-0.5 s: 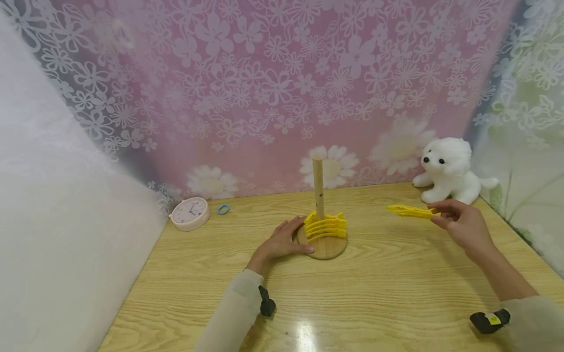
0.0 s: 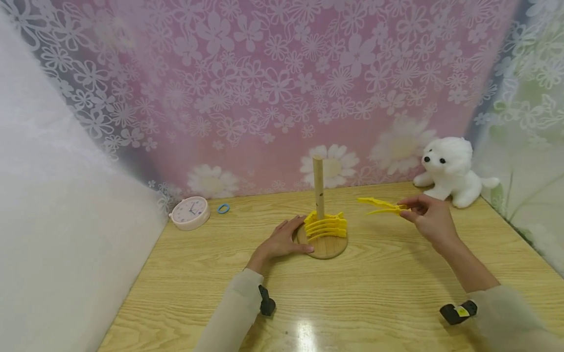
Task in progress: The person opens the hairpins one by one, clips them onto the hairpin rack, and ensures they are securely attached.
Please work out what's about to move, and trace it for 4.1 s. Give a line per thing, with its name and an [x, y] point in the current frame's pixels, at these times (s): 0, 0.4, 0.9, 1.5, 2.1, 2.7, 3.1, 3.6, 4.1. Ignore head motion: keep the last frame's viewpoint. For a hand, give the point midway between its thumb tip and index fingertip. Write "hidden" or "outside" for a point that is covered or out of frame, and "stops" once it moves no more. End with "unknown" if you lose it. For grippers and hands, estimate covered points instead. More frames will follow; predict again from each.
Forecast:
yellow hair clip: [384, 205] [362, 205] [340, 207] [323, 210] stops
right hand: [404, 207] [379, 206] [356, 208] [342, 210] stops

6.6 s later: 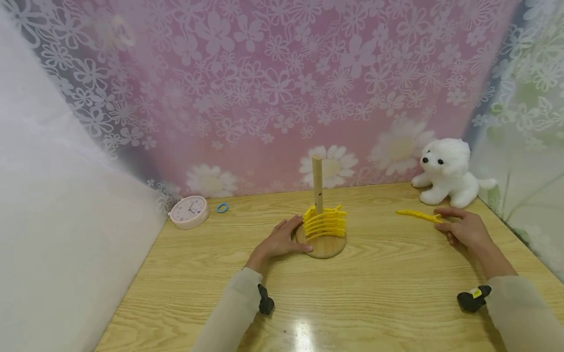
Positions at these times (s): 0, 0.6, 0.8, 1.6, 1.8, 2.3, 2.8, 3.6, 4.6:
yellow hair clip: [421, 215] [415, 217] [402, 211] [367, 205] [356, 203] [333, 203] [324, 204] stops
right hand: [435, 218] [432, 217] [421, 213] [385, 207] [374, 206] [353, 203] [343, 203] [341, 203] [356, 199]

